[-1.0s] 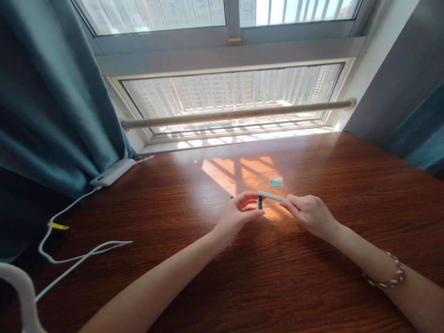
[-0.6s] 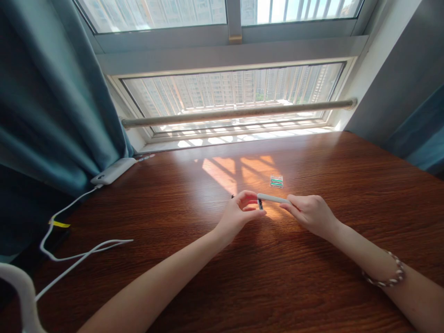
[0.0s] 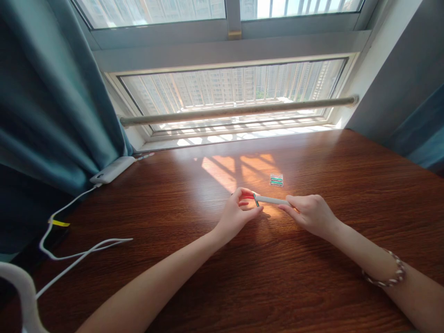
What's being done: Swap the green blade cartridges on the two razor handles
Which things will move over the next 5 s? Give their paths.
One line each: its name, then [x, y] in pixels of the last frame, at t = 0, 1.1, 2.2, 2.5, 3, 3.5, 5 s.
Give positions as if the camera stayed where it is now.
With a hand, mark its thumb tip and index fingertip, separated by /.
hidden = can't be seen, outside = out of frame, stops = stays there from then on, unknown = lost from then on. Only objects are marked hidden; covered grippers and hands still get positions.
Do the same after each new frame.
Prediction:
left hand: [263, 207]/[255, 199] [260, 206]/[256, 189] [263, 211]/[261, 192] [263, 209]/[261, 190] [262, 209]/[260, 188] [263, 208]/[262, 190] [262, 208]/[264, 203]

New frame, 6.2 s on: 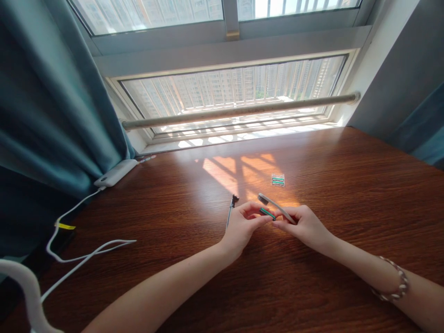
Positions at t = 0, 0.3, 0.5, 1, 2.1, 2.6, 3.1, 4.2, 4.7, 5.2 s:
white toothbrush: [282, 210] [285, 208] [287, 207] [288, 208] [282, 200] [281, 201] [284, 198] [284, 202] [285, 198] [287, 196]
green and black blade cartridge: [268, 214] [269, 213] [271, 215] [275, 216] [257, 199] [257, 201] [257, 201] [263, 208] [262, 201] [261, 203]
left hand: [273, 218]/[271, 213] [272, 216]/[271, 211] [273, 219]/[273, 218] [275, 218]/[284, 223] [260, 203]/[260, 198] [262, 205]/[261, 199] [262, 205]/[262, 200] [263, 205]/[267, 205] [265, 207]/[264, 203] [264, 207]/[265, 202]
right hand: [273, 222]/[271, 223] [276, 217]/[272, 216] [279, 215]/[275, 217] [278, 218]/[275, 221] [284, 205]/[285, 209] [284, 206]/[283, 206] [285, 205]/[286, 205] [284, 207]/[287, 209] [287, 203]/[290, 203] [287, 201]/[291, 202]

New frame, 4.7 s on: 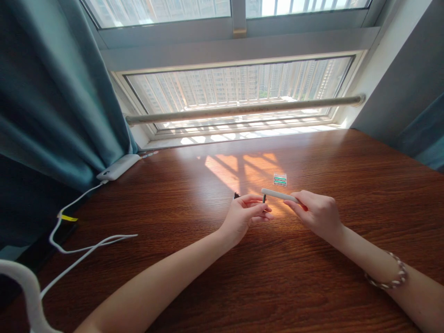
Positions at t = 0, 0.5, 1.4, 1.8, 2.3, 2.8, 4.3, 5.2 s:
white toothbrush: [287, 197] [288, 195] [288, 199] [288, 192] [287, 193] [279, 207] hidden [282, 177]
green and black blade cartridge: [264, 199] [263, 201] [263, 203] [265, 202] [268, 203] [273, 209] [256, 193] [252, 190]
left hand: [267, 206]/[266, 201] [266, 205]/[267, 201] [262, 200]/[268, 202] [264, 202]/[269, 204] [269, 207]/[273, 206] [274, 216]/[276, 215] [262, 199]/[259, 193] [245, 183]/[253, 191]
right hand: [289, 202]/[292, 202] [289, 201]/[292, 202] [288, 204]/[291, 205] [290, 197]/[294, 202] [291, 201]/[288, 199] [279, 206]/[275, 205] [271, 187]/[267, 181] [256, 202]/[251, 194]

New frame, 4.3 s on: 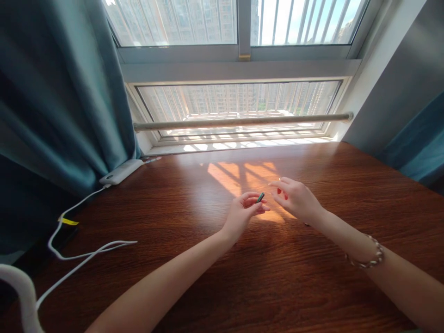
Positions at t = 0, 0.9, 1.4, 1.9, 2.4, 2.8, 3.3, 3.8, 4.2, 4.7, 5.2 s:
green and black blade cartridge: [260, 198] [256, 195] [257, 199] [260, 198] [258, 196] [258, 196] [265, 186] [263, 187] [258, 197] stops
silver and black razor handle: [237, 229] [237, 229] [237, 229] [237, 229] [237, 229] [237, 229] [236, 220] [242, 201] [243, 209] stops
left hand: [265, 203]/[263, 198] [249, 189]/[256, 196] [254, 190]/[260, 197] [260, 195]/[267, 200] [258, 192]/[264, 199] [256, 189]/[265, 198] [245, 208]/[234, 212] [250, 183]/[246, 194] [258, 192]/[251, 205] [259, 194]/[243, 207] [258, 194]/[248, 206]
right hand: [273, 193]/[269, 187] [260, 206]/[255, 198] [257, 212]/[254, 195] [258, 207]/[257, 190] [261, 201]/[258, 190] [259, 204]/[257, 192] [266, 188]/[261, 189] [267, 189]/[261, 187] [259, 205]/[255, 192] stops

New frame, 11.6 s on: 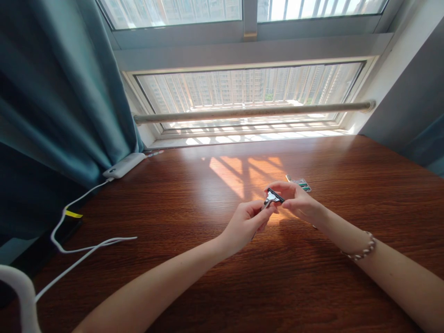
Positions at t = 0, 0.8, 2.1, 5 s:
green and black blade cartridge: [275, 195] [276, 194] [266, 189] [296, 172]
silver and black razor handle: [262, 211] [261, 213] [261, 217] [288, 186]
left hand: [274, 207]/[274, 221] [275, 209]/[275, 215] [265, 203]/[272, 212] [293, 181]/[291, 185]
right hand: [280, 206]/[269, 190] [281, 206]/[270, 190] [283, 176]/[277, 177] [309, 190]/[314, 194]

